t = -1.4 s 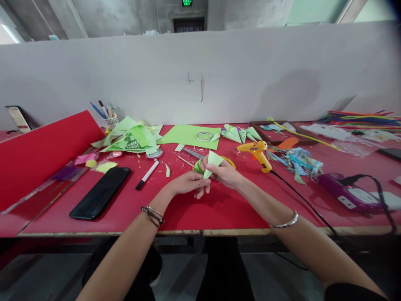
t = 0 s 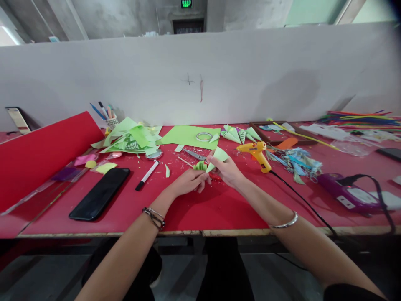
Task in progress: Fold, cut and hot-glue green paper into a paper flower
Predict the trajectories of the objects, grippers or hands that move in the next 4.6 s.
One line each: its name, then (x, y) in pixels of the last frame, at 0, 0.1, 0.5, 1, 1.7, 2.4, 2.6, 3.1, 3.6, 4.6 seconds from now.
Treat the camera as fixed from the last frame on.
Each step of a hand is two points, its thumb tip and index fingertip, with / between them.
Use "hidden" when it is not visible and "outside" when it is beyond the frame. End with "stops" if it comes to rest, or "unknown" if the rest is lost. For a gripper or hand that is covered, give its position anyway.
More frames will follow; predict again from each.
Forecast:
light green paper cone: (217, 159) (216, 159) (218, 158) (216, 159) (211, 163) (206, 171) (202, 171) (200, 165) (177, 154) (181, 156)
left hand: (208, 174)/(209, 185) (208, 175)/(209, 185) (208, 174)/(211, 185) (209, 175)/(209, 183) (206, 177)/(205, 183) (203, 180)/(203, 178) (201, 177)/(202, 175) (200, 173)/(203, 166) (190, 157)/(190, 155) (194, 159)/(188, 163)
right hand: (208, 156)/(211, 160) (208, 157)/(211, 160) (208, 156)/(212, 159) (205, 161)/(209, 162) (201, 171)/(201, 163) (198, 179)/(195, 166) (198, 181)/(194, 165) (200, 173)/(199, 164) (199, 172)/(198, 154) (207, 165)/(200, 154)

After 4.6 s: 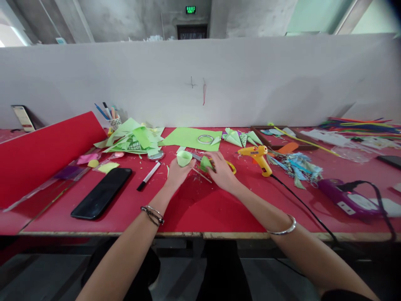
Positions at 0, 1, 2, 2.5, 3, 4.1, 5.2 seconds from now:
light green paper cone: (184, 158) (193, 165) (189, 160) (187, 158) (189, 161) (196, 167) (192, 160)
left hand: (196, 161)/(190, 164) (203, 169)/(201, 161) (198, 163)/(197, 164) (196, 161)/(197, 162) (200, 164)/(199, 163) (207, 172)/(203, 168) (201, 161)/(199, 168)
right hand: (209, 167)/(202, 156) (209, 164)/(208, 162) (207, 164)/(199, 158) (201, 177)/(196, 160) (204, 174)/(199, 166) (203, 176)/(201, 172) (202, 171)/(202, 170)

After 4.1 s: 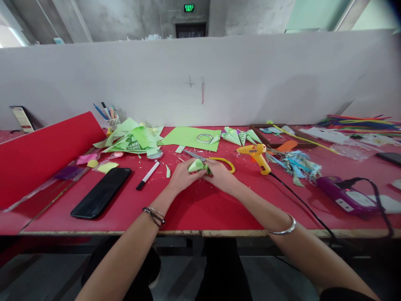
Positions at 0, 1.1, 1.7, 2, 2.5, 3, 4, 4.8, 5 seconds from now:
light green paper cone: (195, 166) (190, 159) (193, 167) (194, 169) (194, 171) (194, 172) (196, 173) stops
coiled green paper strip: (206, 169) (204, 164) (199, 163) (203, 166) (200, 167) (200, 170) (199, 169) (199, 171) (200, 172)
left hand: (206, 171)/(202, 167) (199, 160)/(197, 166) (203, 171)/(201, 169) (201, 174)/(199, 170) (202, 174)/(199, 165) (203, 175)/(201, 167) (204, 175)/(201, 171) (201, 174)/(200, 168) (201, 174)/(200, 168)
right hand: (202, 175)/(200, 171) (200, 170)/(200, 168) (204, 164)/(205, 165) (201, 170)/(202, 171) (201, 170)/(202, 172) (200, 174)/(198, 175) (202, 169)/(200, 167) stops

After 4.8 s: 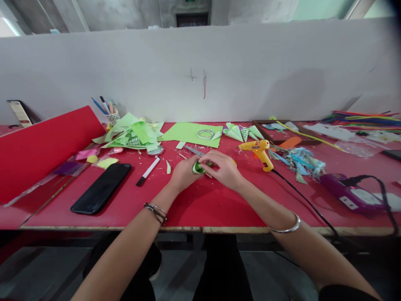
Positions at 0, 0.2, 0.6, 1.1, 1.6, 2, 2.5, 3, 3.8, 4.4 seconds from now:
right hand: (203, 165)/(200, 165) (203, 164)/(200, 165) (204, 170)/(200, 171) (203, 168)/(207, 171) (206, 165)/(208, 168) (204, 166)/(207, 169) (203, 165)/(201, 164) (202, 164)/(203, 162) (203, 161)/(201, 159) (204, 165)/(206, 168)

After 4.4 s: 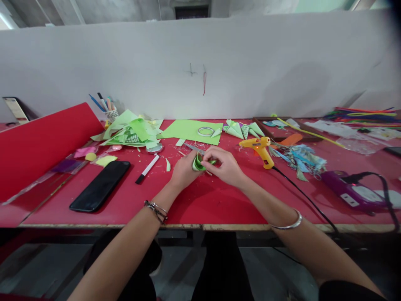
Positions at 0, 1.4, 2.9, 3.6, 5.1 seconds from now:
left hand: (204, 167)/(200, 161) (197, 160)/(196, 155) (203, 166)/(202, 157) (202, 166)/(200, 159) (206, 168)/(204, 161)
right hand: (204, 162)/(206, 165) (202, 165)/(199, 163) (203, 159)/(203, 156) (203, 156)/(203, 155) (204, 163)/(204, 163)

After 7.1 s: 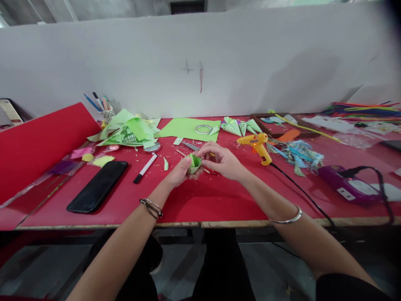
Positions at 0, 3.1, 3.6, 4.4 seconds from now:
light green paper cone: (194, 166) (181, 150) (180, 153) (184, 159)
coiled green paper strip: (195, 161) (181, 147) (181, 149) (185, 156)
yellow hot glue gun: (257, 143) hidden (226, 135) (214, 144)
left hand: (191, 156)/(201, 167) (180, 147)/(183, 145) (179, 148)/(183, 148) (176, 151)/(187, 153)

